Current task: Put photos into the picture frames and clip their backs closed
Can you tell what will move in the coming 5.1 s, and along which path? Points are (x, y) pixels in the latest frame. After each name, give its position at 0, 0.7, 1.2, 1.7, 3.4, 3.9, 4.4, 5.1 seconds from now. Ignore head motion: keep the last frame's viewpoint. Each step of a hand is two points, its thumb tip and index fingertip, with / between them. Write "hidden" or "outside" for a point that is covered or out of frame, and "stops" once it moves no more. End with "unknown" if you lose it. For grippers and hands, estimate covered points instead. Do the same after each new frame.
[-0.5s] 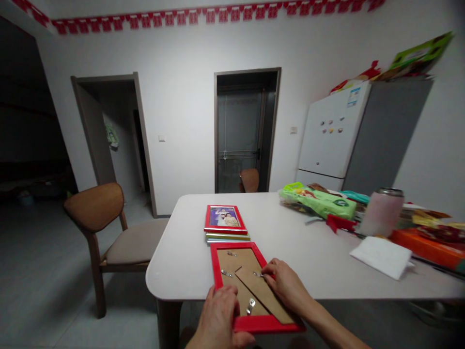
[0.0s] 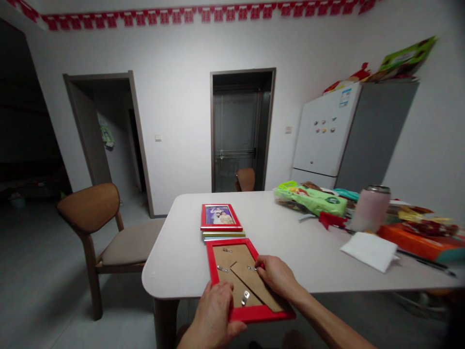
red picture frame with couple photo: (243, 276) (241, 278) (238, 277) (239, 280) (267, 250) (308, 252) (295, 256) (301, 258)
red picture frame for purple photo: (220, 216) (220, 216) (220, 216) (220, 216) (220, 216) (220, 216) (220, 216) (223, 235)
purple wedding photo with cream reverse: (220, 215) (220, 215) (220, 215) (220, 215) (220, 215) (220, 215) (220, 215) (224, 234)
left hand: (245, 332)/(235, 287) (239, 331)/(234, 294) (237, 330)/(234, 292) (238, 340)/(233, 304) (276, 280)/(263, 272) (295, 277)/(290, 268) (270, 281)/(266, 264) (219, 244)/(219, 241)
right hand: (261, 267)/(256, 269) (255, 271)/(249, 268) (246, 305)/(242, 316) (220, 270)/(220, 280) (267, 266)/(257, 258) unknown

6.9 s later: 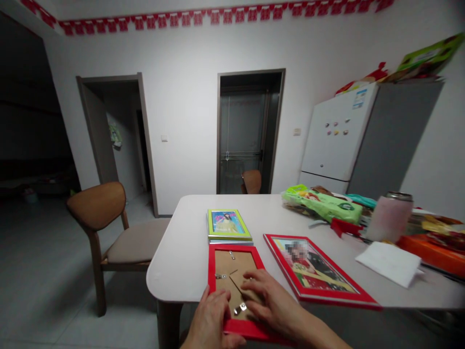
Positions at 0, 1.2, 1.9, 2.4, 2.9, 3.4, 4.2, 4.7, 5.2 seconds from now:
red picture frame for purple photo: (242, 289) (242, 289) (243, 287) (243, 287) (244, 285) (252, 282) (249, 285) stops
brown backing board with clips: (241, 287) (241, 287) (241, 279) (195, 270) (193, 281) (184, 280) stops
purple wedding photo with cream reverse: hidden hidden hidden (242, 282) (242, 282) (245, 270) (215, 280) (216, 280) (216, 251)
left hand: outside/(236, 303) (244, 348)/(236, 303) (241, 329)/(228, 281) (185, 279)/(180, 264) (176, 287)/(173, 271) (259, 310)/(252, 271) (194, 294)/(192, 279) (205, 309)/(207, 286) (207, 277)/(209, 261)
right hand: (250, 301)/(241, 291) (236, 267)/(231, 257) (257, 288)/(247, 271) (234, 278)/(229, 264) (268, 276)/(264, 258) (261, 258)/(265, 240) (271, 278)/(262, 268) (247, 280)/(244, 262) (228, 252)/(223, 250)

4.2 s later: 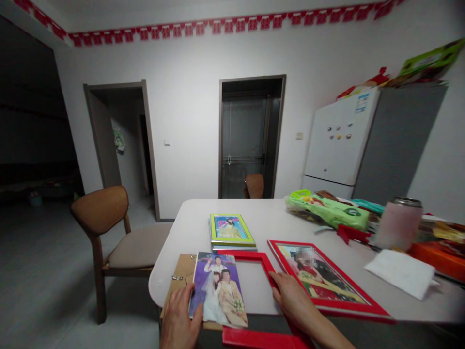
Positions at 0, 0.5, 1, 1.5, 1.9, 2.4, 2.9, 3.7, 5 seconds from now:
brown backing board with clips: (186, 287) (186, 287) (186, 287) (186, 287) (186, 287) (186, 287) (190, 286) (230, 280) (252, 292)
purple wedding photo with cream reverse: (219, 288) (220, 288) (220, 257) (262, 291) (256, 291) (255, 292) (253, 294) (258, 267) hidden
left hand: (198, 303)/(196, 286) (210, 318)/(211, 294) (211, 285)/(213, 268) (237, 310)/(227, 283) (237, 337)/(234, 298) (238, 340)/(239, 301) (212, 347)/(219, 298) (215, 319)/(222, 286) outside/(245, 299)
right hand: (277, 287)/(267, 276) (252, 289)/(249, 270) (233, 259)/(227, 256) (274, 270)/(263, 260) (266, 268)/(256, 266) (263, 267)/(259, 269) (257, 273)/(257, 272) (251, 315)/(234, 288) (263, 288)/(262, 286)

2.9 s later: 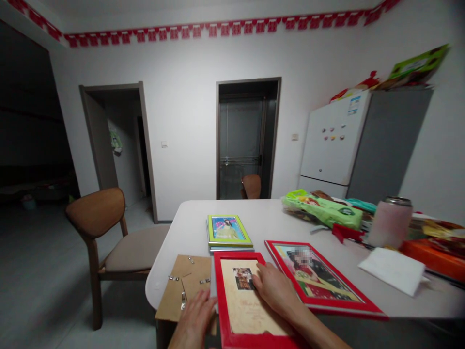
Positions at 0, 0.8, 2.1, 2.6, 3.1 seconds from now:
brown backing board with clips: (187, 288) (227, 281) (249, 292) stops
purple wedding photo with cream reverse: (250, 295) (255, 267) hidden hidden hidden
left hand: (209, 348)/(216, 299) (212, 320)/(219, 287) outside/(242, 300) outside/(242, 300) outside/(242, 302)
right hand: (254, 273)/(254, 273) (248, 315)/(231, 288) (260, 288)/(259, 286) (257, 346)/(245, 322) (261, 348)/(252, 337)

